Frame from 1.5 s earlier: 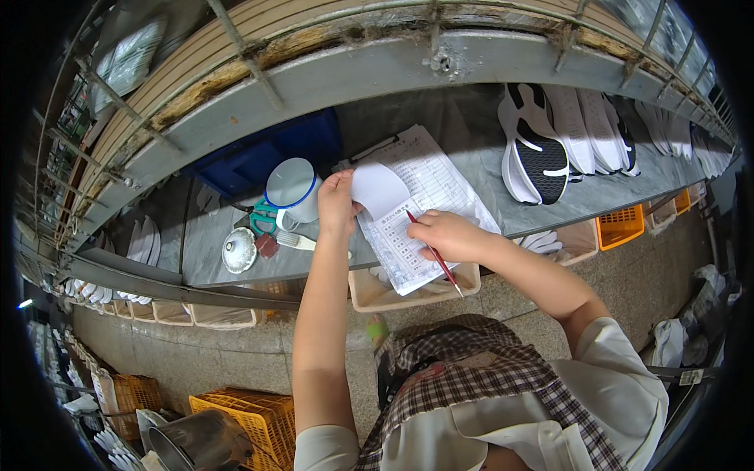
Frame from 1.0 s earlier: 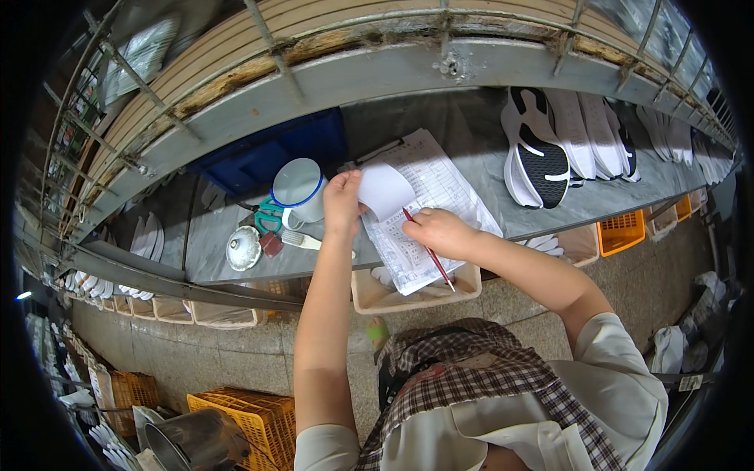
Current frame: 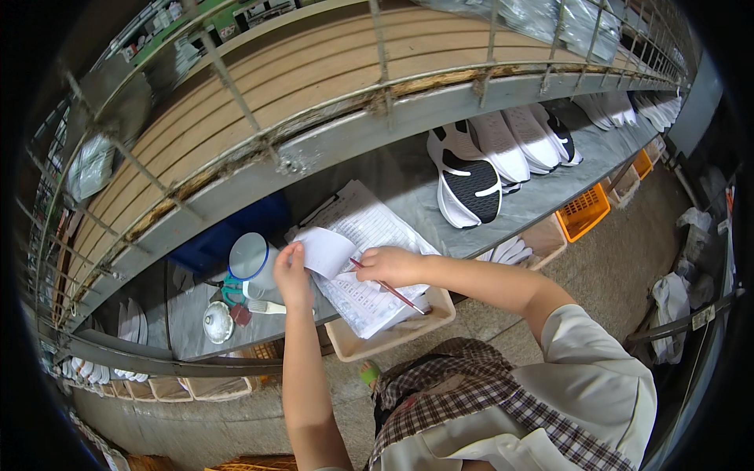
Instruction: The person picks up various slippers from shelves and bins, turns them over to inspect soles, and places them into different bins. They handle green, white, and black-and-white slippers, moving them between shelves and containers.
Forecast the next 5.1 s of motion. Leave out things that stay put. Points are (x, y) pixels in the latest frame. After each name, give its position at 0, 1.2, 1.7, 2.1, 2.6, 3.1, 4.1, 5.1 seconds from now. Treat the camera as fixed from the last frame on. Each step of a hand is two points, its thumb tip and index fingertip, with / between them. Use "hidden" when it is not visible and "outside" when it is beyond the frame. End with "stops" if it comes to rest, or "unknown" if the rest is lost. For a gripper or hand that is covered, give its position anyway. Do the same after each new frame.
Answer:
white paper slip: (326, 251) (389, 266) (298, 377) (258, 433) (268, 457) outside (155, 448) outside
red pen: (388, 287) (429, 296) (401, 252) (375, 269) (375, 269) (375, 269) hidden hidden
small white notepad: (360, 296) hidden (374, 262) (360, 284) (360, 284) (360, 284) hidden hidden
left hand: (301, 248)/(297, 241) (358, 318)/(321, 276) (289, 383)/(276, 370) (248, 439)/(243, 431) (261, 462)/(275, 455) outside (159, 451)/(158, 449) outside
right hand: (377, 285)/(365, 277) (405, 273)/(398, 262) (385, 244)/(369, 244) (328, 310)/(317, 303) outside outside (151, 447)/(155, 447) (135, 438)/(136, 437)

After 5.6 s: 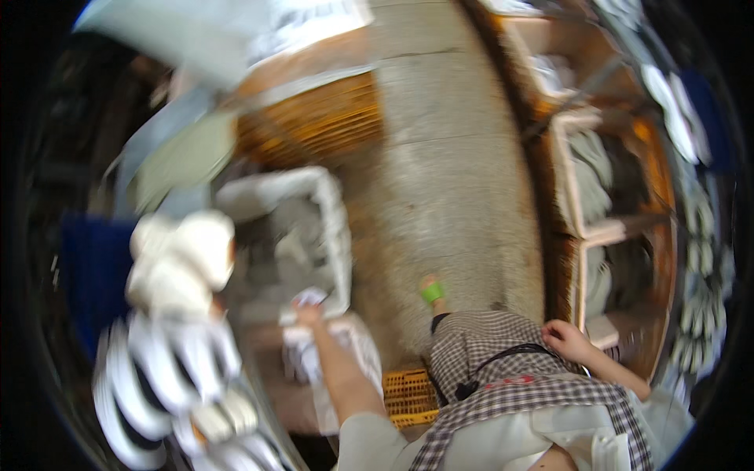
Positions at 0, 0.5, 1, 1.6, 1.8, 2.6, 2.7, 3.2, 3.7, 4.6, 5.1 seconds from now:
stack of green slipper soles: hidden (728, 298) (728, 298) (728, 298) (728, 298) hidden hidden hidden hidden (676, 324) (619, 350)
left hand: (309, 298)/(299, 294) (318, 278)/(300, 271) (496, 201)/(491, 181) (613, 306)/(617, 296) (606, 306)/(612, 298) (588, 347)/(586, 330) (574, 353)/(569, 337) (574, 346)/(573, 328) (562, 347)/(564, 327) (653, 344)/(645, 302) (572, 320)/(584, 320)
right hand: (545, 339)/(545, 337) (540, 354)/(539, 352) (606, 334)/(611, 318) (660, 373)/(664, 375) (680, 386)/(677, 384) (707, 323)/(708, 321) (702, 321)/(703, 319) (702, 329)/(701, 326) unknown

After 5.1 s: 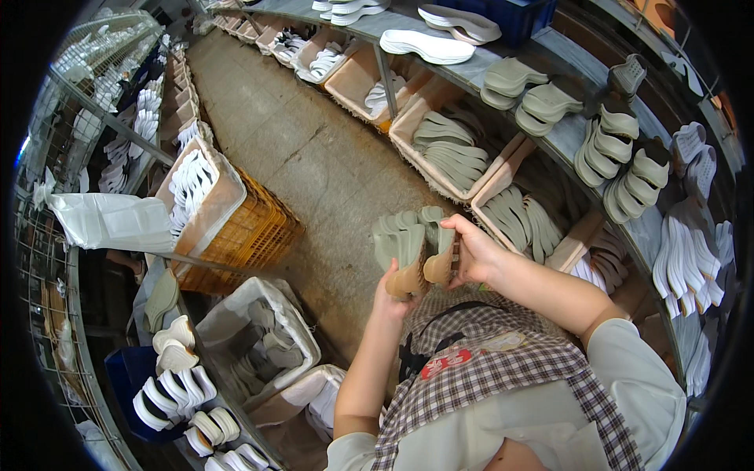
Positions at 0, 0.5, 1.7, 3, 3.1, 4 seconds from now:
stack of green slipper soles: (415, 250) (407, 240) (385, 199) (406, 236) (404, 233) (437, 208)
left hand: (391, 254)/(415, 249) (384, 250)/(406, 243) (366, 239)/(376, 212) (359, 251)/(373, 220) (351, 250)/(369, 217) (435, 247)/(391, 195)
right hand: (441, 221)/(430, 237) (440, 232)/(432, 228) (442, 244)/(424, 209) (440, 253)/(422, 225) (457, 240)/(428, 218) (504, 233)/(501, 202)

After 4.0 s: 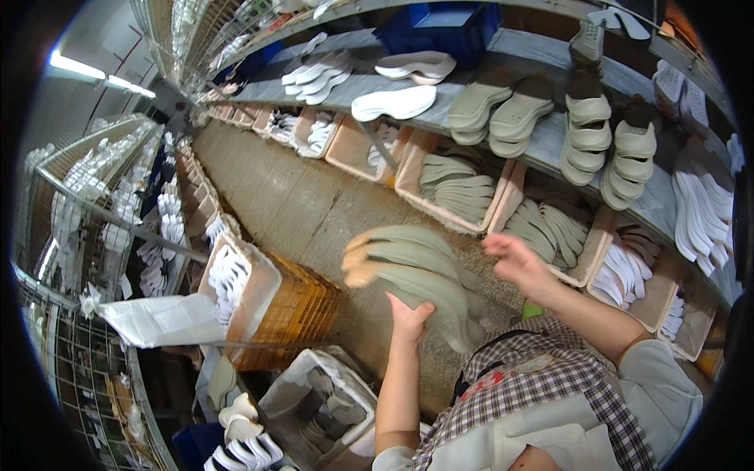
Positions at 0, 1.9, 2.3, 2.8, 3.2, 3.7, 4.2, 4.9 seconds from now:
stack of green slipper soles: (415, 278) (416, 283) (492, 303) (556, 267) (555, 264) (556, 261) (554, 259) (552, 250)
stack of green slipper soles: (634, 147) (665, 202) (537, 281) (568, 239) (558, 237) (558, 237) (557, 236) (558, 229)
left hand: (435, 303)/(393, 263) (408, 289)/(403, 264) (484, 280)/(497, 278) (550, 251)/(538, 245) (539, 277)/(533, 266) (587, 271)/(587, 269) (575, 285)/(575, 281) (474, 328)/(470, 318)
right hand: (499, 271)/(490, 241) (682, 226)/(668, 218) (550, 305)/(546, 276) (573, 232)/(580, 239) (559, 248)/(564, 221) (564, 253)/(562, 217) (563, 252)/(567, 218) (638, 105)/(637, 100)

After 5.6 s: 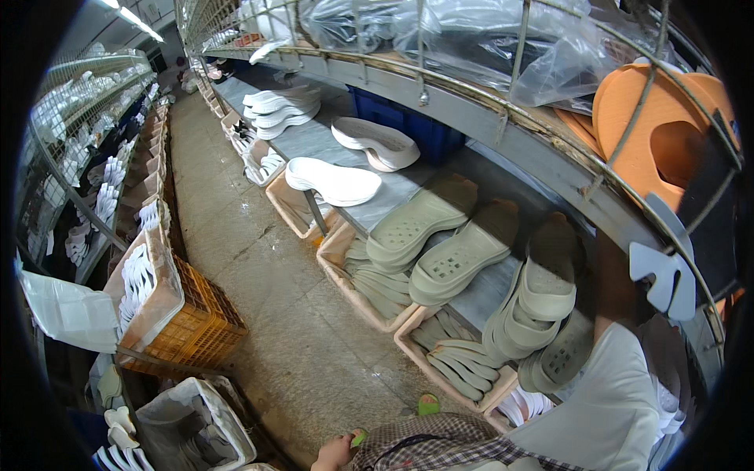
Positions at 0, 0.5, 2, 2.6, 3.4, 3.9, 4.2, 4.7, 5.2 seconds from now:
stack of green slipper soles: (565, 208) (549, 220) (313, 414) (302, 415) (259, 397) (254, 389) (267, 379) (266, 408) (282, 409)
left hand: (358, 449)/(353, 440) (339, 419)/(335, 400) (286, 406)/(311, 403) (274, 407)/(299, 402) (231, 415)/(244, 389) (234, 422)/(244, 390) (249, 413)/(244, 386) (239, 424)/(266, 405) (222, 423)/(246, 407)
right hand: (605, 217)/(598, 219) (596, 238)/(573, 239) (310, 421)/(316, 411) (300, 428)/(301, 416) (277, 451)/(277, 408) (280, 461)/(281, 407) (301, 449)/(301, 393) (303, 438)/(297, 418) (352, 415)/(323, 397)

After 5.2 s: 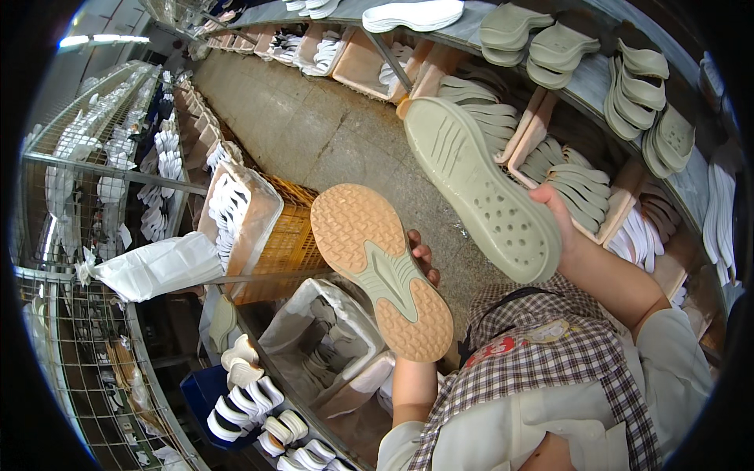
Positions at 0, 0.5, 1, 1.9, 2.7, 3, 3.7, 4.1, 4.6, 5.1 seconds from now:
stack of green slipper soles: (436, 230) (433, 229) (473, 222) (502, 207) (536, 212) (556, 194) (608, 123) (589, 135) (605, 143) hidden
stack of green slipper soles: (640, 80) (640, 80) (640, 80) (626, 68) (533, 208) (536, 196) (581, 132) (561, 139) (586, 159) hidden
left hand: (371, 267)/(399, 232) (391, 252)/(409, 236) (424, 212)/(440, 197) (503, 260)/(469, 216) (504, 205)/(495, 193) (523, 179)/(521, 166) (587, 117)/(606, 104) (568, 133)/(581, 109) (576, 163)/(584, 144) unknown
right hand: (523, 196)/(484, 190) (527, 212)/(482, 216) (517, 233)/(488, 206) (640, 38)/(644, 52) (580, 237)/(584, 198) (559, 218)/(565, 212) (554, 134)/(561, 133) (528, 160)/(527, 159) (520, 249)/(520, 248) (543, 343)/(542, 343)

